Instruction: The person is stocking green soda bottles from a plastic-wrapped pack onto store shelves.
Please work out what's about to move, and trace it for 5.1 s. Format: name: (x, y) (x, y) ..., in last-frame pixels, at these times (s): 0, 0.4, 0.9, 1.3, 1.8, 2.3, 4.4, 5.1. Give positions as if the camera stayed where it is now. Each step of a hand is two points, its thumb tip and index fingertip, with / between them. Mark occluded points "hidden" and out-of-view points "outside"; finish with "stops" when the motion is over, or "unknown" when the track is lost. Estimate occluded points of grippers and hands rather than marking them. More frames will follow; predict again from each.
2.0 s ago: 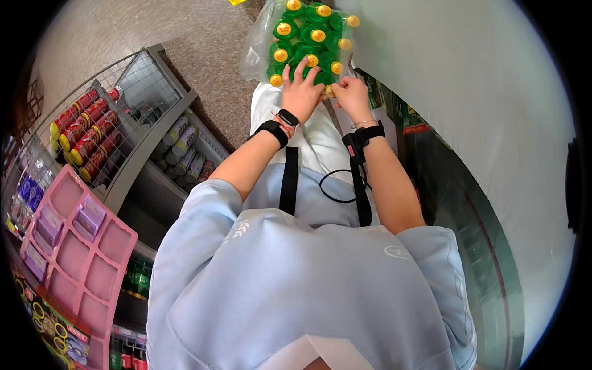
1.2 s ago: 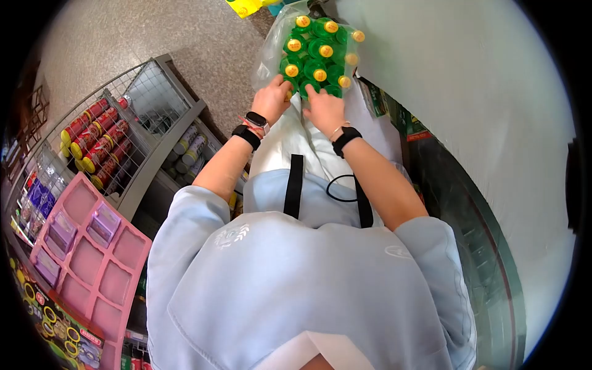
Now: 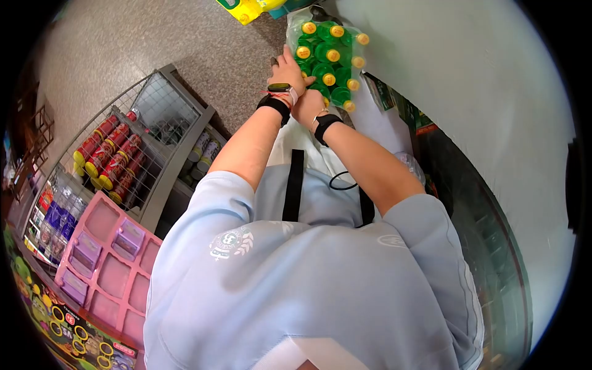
green soda bottle with yellow cap: (301, 100) (304, 101) (317, 140) (244, 163) (225, 183) (265, 215) (342, 313) (337, 313)
green soda bottle with yellow cap: (320, 92) (320, 92) (320, 92) (320, 92) (317, 92) (354, 177) (261, 359) (276, 364)
left hand: (314, 78)/(283, 46) (312, 78)/(290, 48) (303, 144)/(319, 102) (266, 172)/(249, 140) (246, 190)/(225, 167) (288, 219)/(260, 208) (341, 313)/(339, 312) (338, 313)/(336, 313)
right hand: (295, 101)/(294, 99) (300, 115)/(302, 114) (331, 164)/(331, 126) (330, 120)/(324, 94) (324, 97)/(320, 92) (371, 189)/(372, 166) (264, 369)/outside (279, 369)/outside

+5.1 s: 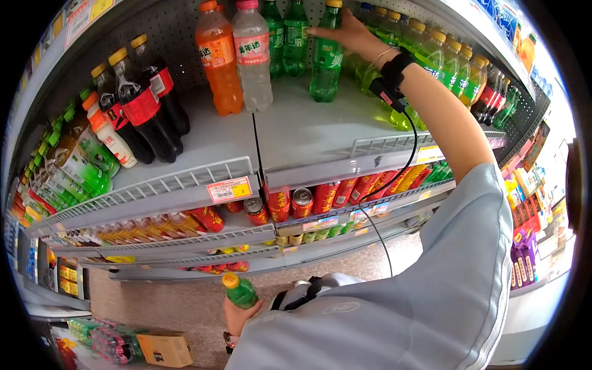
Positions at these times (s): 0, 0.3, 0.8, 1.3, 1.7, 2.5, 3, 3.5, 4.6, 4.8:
green soda bottle with yellow cap: (241, 292) (242, 288) (239, 292) (224, 284) (244, 221) (370, 72) (349, 60) (341, 50) (341, 40) (342, 38)
green soda bottle with yellow cap: (327, 55) (328, 53) (325, 40) (322, 31) (318, 46) stops
left hand: (261, 299)/(240, 288) (261, 295)/(241, 282) (261, 295)/(241, 284) (251, 297)/(228, 285) (281, 256)/(241, 212) outside outside (158, 328)/(145, 256) (261, 192)/(259, 168) (264, 196)/(263, 172)
right hand: (312, 31)/outside (318, 69)/(335, 54) (317, 61)/(325, 57) (307, 60)/(323, 55) (318, 217)/(304, 153) (353, 83)/(365, 67) (335, 42)/(351, 39) (340, 52)/(343, 24) (338, 68)/(340, 64) (339, 74)/(337, 65)

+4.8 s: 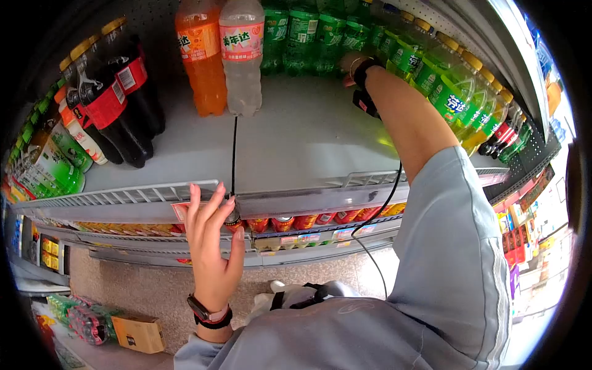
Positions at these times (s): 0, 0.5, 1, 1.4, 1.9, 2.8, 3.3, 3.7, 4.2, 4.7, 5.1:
green soda bottle with yellow cap: hidden hidden hidden hidden (463, 314) (479, 309) (483, 294) (472, 287) (466, 291) (413, 326) (401, 347)
green soda bottle with yellow cap: hidden hidden hidden hidden (455, 306) (455, 306) (455, 306) (455, 307) (469, 307) (487, 277) (459, 286)
left hand: (233, 228)/(233, 202) (211, 280)/(213, 263) (263, 302)/(268, 290) (373, 302)/(374, 294) (434, 292)/(432, 287) (472, 292)/(473, 288) (478, 302)/(478, 294) (466, 298)/(464, 287) (463, 301)/(460, 289) (417, 330)/(407, 322) (413, 346)/(394, 334)
right hand: (345, 78)/(345, 68) (326, 71)/(338, 71) (419, 348)/(424, 331) (442, 341)/(444, 338) (457, 319)/(456, 319) (477, 311)/(478, 312) (483, 306)/(481, 305) (454, 306)/(457, 306) (469, 308)/(472, 304) (500, 270)/(493, 261) (481, 247)/(468, 259)

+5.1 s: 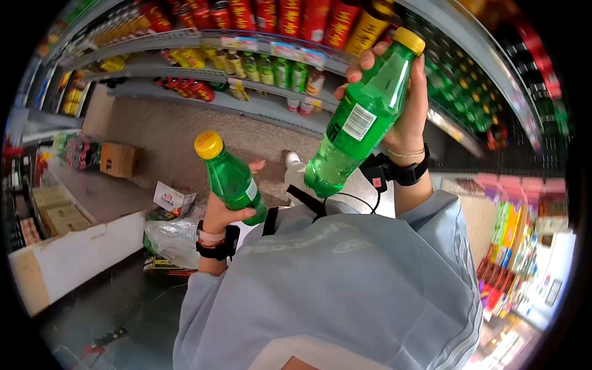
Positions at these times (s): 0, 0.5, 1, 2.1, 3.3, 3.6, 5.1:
green soda bottle with yellow cap: (233, 182) (169, 45) (159, 27) (94, 73) (139, 4) outside hidden
green soda bottle with yellow cap: (363, 118) outside outside hidden hidden hidden hidden
left hand: (257, 205)/(250, 166) (148, 81)/(203, 43) (131, 60)/(182, 22) (97, 88)/(110, 61) (148, 22)/outside outside outside
right hand: (427, 57)/(379, 47) outside outside unknown

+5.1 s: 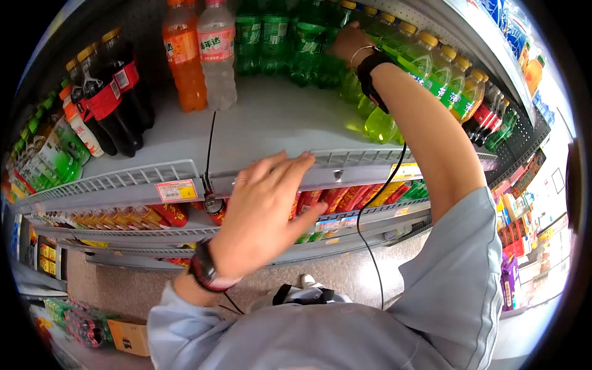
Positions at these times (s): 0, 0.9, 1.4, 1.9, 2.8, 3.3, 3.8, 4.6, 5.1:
green soda bottle with yellow cap: (337, 51) (342, 40) (342, 40) (342, 40) (324, 57) hidden hidden hidden hidden
green soda bottle with yellow cap: hidden hidden hidden hidden hidden hidden (495, 281) (474, 301) (467, 302)
green soda bottle with yellow cap: hidden hidden hidden hidden hidden hidden (495, 286) (468, 309) (467, 308)
left hand: (315, 201)/(316, 153) (313, 82)/(280, 49) (303, 89)/(287, 65) (330, 36)/(336, 13) (331, 26)/(335, 17) (305, 27)/(299, 11) (467, 191)/(459, 178) (464, 305)/(466, 306) (458, 303)/(459, 304)
right hand: (324, 44)/(350, 21) (326, 89)/(317, 76) (308, 77)/(317, 75) (433, 270)/(429, 250) (462, 281)/(460, 272) (474, 290)/(474, 282) (472, 279)/(471, 275) (457, 311)/(460, 313) (455, 312)/(457, 312)

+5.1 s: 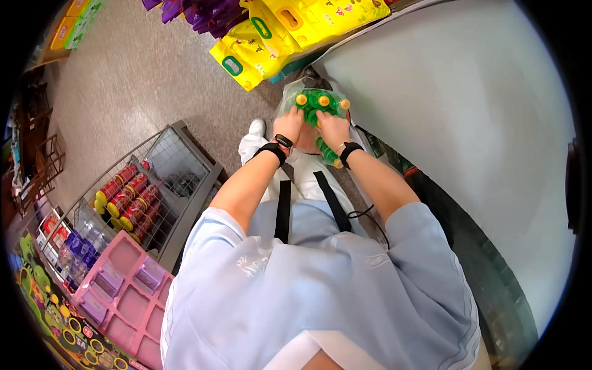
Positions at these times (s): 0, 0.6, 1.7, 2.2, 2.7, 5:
green soda bottle with yellow cap: (298, 115) (273, 179) outside (355, 361) (340, 367) hidden
green soda bottle with yellow cap: (316, 117) (332, 160) (300, 369) outside outside hidden
left hand: (296, 120)/(297, 116) (276, 186)/(274, 166) (326, 354)/(319, 358) (356, 352)/(357, 355) (340, 359)/(342, 361) unknown
right hand: (319, 123)/(318, 117) (334, 163)/(341, 147) outside/(266, 364) outside outside unknown

